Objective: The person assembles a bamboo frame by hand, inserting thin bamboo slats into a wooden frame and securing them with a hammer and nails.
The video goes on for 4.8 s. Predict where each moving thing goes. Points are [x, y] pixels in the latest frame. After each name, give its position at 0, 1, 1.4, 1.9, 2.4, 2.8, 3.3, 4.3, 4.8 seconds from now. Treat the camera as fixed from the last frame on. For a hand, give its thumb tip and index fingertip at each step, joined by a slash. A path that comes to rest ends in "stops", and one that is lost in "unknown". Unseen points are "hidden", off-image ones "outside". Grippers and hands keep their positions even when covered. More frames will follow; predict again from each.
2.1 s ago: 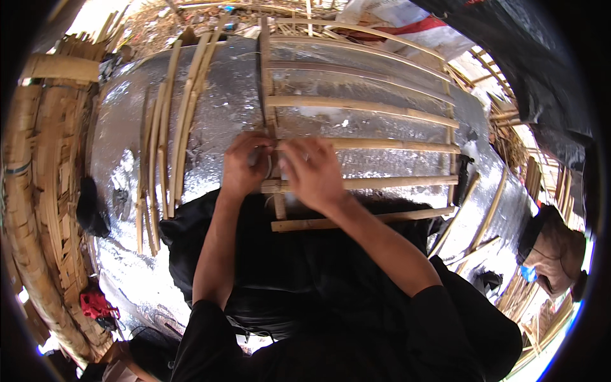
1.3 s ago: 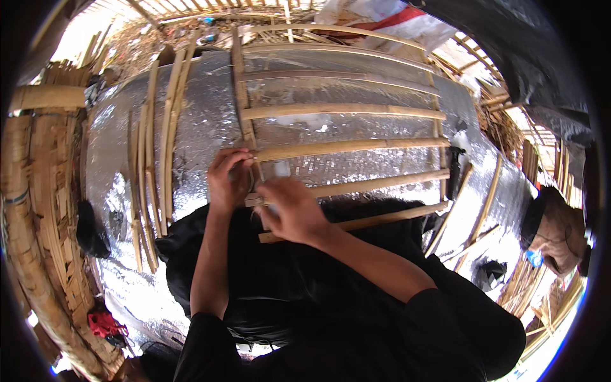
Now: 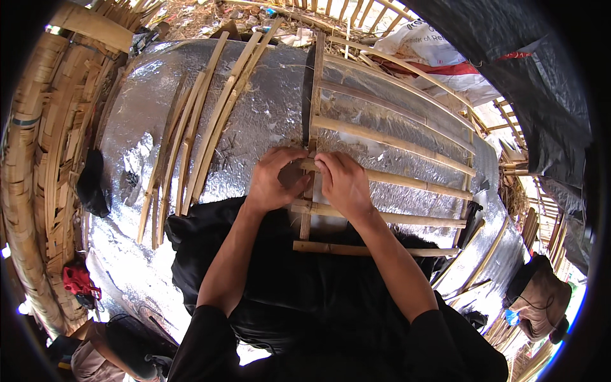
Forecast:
black claw hammer: [471, 220] [471, 220] [471, 220] [471, 220] [471, 220] [471, 220] [467, 208] [450, 167] [350, 172]
right hand: [323, 164]/[321, 160] [323, 166]/[319, 159] [325, 167]/[319, 159] [323, 169]/[317, 158] [321, 171]/[316, 158] [316, 177]/[314, 159] [458, 170]/[465, 159] [444, 167]/[445, 160] [338, 189]/[352, 174]

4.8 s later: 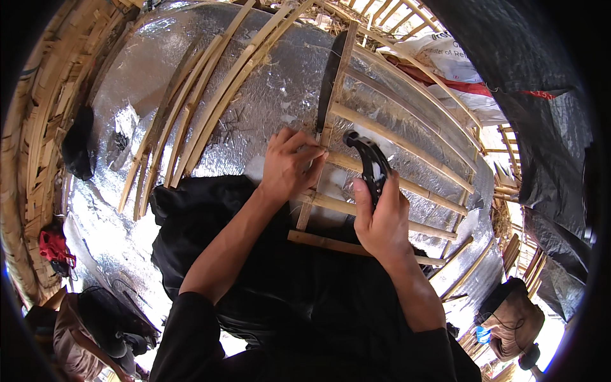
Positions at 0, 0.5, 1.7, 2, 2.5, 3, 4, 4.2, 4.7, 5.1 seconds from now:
black claw hammer: [373, 170] [352, 170] [386, 163] [380, 163] [349, 174] [358, 171] [359, 155] stops
left hand: [321, 156]/[323, 153] [323, 157]/[322, 153] [318, 156]/[319, 144] [316, 155]/[314, 144] [317, 153]/[313, 140] [316, 155]/[309, 142] [316, 169]/[321, 139] [307, 164]/[318, 128] [303, 184]/[299, 176] [307, 184]/[302, 167]
right hand: [352, 184]/[368, 171] [345, 177]/[360, 171] [362, 178]/[377, 167] [357, 181]/[371, 173] [343, 184]/[357, 180] [344, 183]/[359, 179] [349, 166]/[363, 157] stops

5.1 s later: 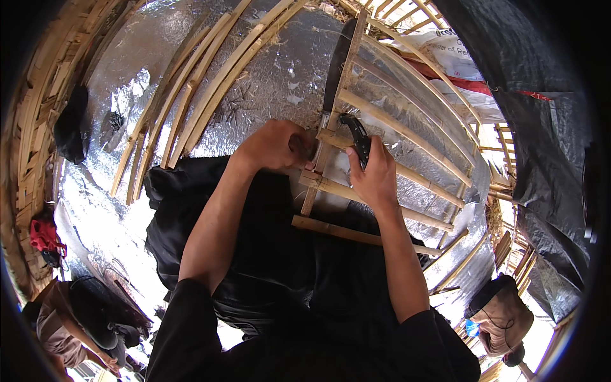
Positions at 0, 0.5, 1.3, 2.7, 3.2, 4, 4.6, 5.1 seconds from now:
black claw hammer: [362, 143] [364, 143] [372, 151] [373, 158] [360, 157] [362, 156] [400, 145] [410, 139]
left hand: [310, 168]/[305, 151] [307, 166]/[314, 136] [326, 154]/[335, 117] [332, 155]/[336, 115] [331, 152]/[335, 114] [327, 157]/[333, 120] [325, 156]/[332, 118] [329, 154]/[335, 115]

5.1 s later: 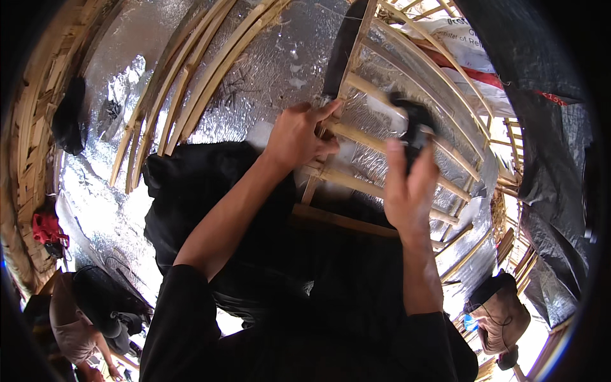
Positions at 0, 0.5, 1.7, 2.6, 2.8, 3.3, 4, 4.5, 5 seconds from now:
bamboo slat frame: [409, 134] [409, 134] [414, 138] [432, 144] [432, 144] [421, 144] [416, 143] [425, 145] [426, 148]
black claw hammer: [416, 132] [381, 144] [379, 136] [390, 137] [387, 136] [372, 138] [369, 138] [364, 138] [361, 137]
long dark-bladed knife: [331, 82] [329, 83] [338, 75] [345, 64] [338, 66] [327, 92] [327, 96] [330, 91] [331, 89]
left hand: [330, 143]/[338, 103] [333, 148]/[335, 103] [308, 98]/[308, 90] [346, 50]/[331, 46] [337, 57]/[327, 55] [308, 132]/[300, 129] [328, 148]/[316, 139] [314, 141]/[313, 135] [317, 140]/[313, 127]
right hand: [370, 147]/[379, 140] [367, 154]/[384, 145] [367, 149]/[382, 139] [373, 149]/[390, 141] [371, 149]/[388, 141] [361, 150]/[374, 140] [359, 150]/[372, 140] [353, 145]/[372, 140] [352, 143]/[372, 136]

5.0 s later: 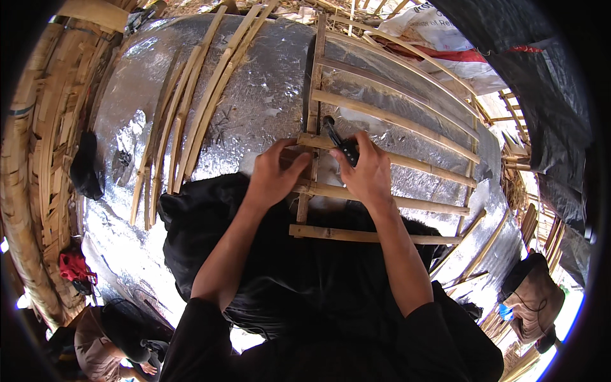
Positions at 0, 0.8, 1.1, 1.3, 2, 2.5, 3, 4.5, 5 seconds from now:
bamboo slat frame: [391, 139] [384, 133] [387, 128] [387, 129] [392, 126] [393, 125] [394, 125] [391, 130] [390, 131]
black claw hammer: [344, 145] [346, 151] [348, 139] [341, 152] [340, 138] [346, 142] [354, 138] [362, 150] [356, 147]
left hand: [303, 156]/[299, 145] [310, 151]/[304, 143] [308, 139]/[305, 152] [308, 136]/[309, 149] [308, 136]/[311, 152] [307, 137]/[311, 153] [305, 135]/[311, 151] [305, 168]/[298, 147] [322, 167]/[305, 148]
right hand: [337, 153]/[354, 141] [335, 160]/[352, 158] [332, 154]/[348, 150] [334, 159]/[351, 154] [331, 149]/[349, 143] [336, 151]/[352, 146] [344, 148]/[359, 143] [350, 160]/[367, 152] [344, 158]/[357, 147]

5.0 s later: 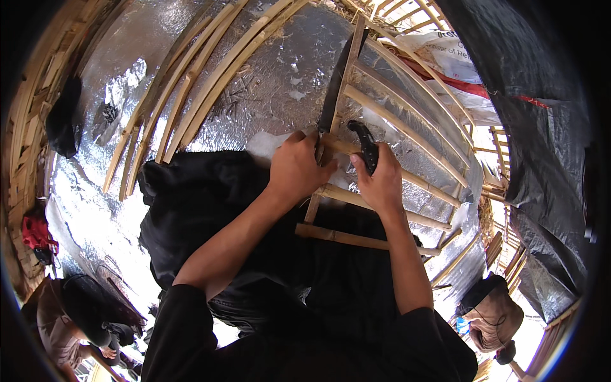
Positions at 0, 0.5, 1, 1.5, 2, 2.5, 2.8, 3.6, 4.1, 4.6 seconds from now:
bamboo slat frame: [405, 141] [404, 138] [405, 135] [407, 138] [406, 136] [403, 148] [407, 157] [406, 159] [403, 168] [406, 163]
black claw hammer: [368, 149] [366, 156] [375, 148] [375, 147] [387, 140] [386, 160] [409, 168] [392, 178] [387, 196] [402, 142]
left hand: [332, 161]/[317, 139] [333, 160]/[317, 142] [333, 161]/[318, 149] [333, 161]/[315, 143] [324, 153]/[313, 147] [301, 140]/[300, 131] [304, 142]/[300, 130] [303, 154]/[293, 138] [303, 138]/[292, 129] [329, 203]/[306, 192]
right hand: [355, 157]/[369, 148] [350, 168]/[363, 161] [351, 162]/[364, 158] [353, 160]/[366, 159] [368, 152]/[382, 149] [377, 172]/[390, 162] [401, 170]/[411, 162] [395, 188]/[402, 174] [388, 202]/[395, 189] [402, 147]/[412, 136]

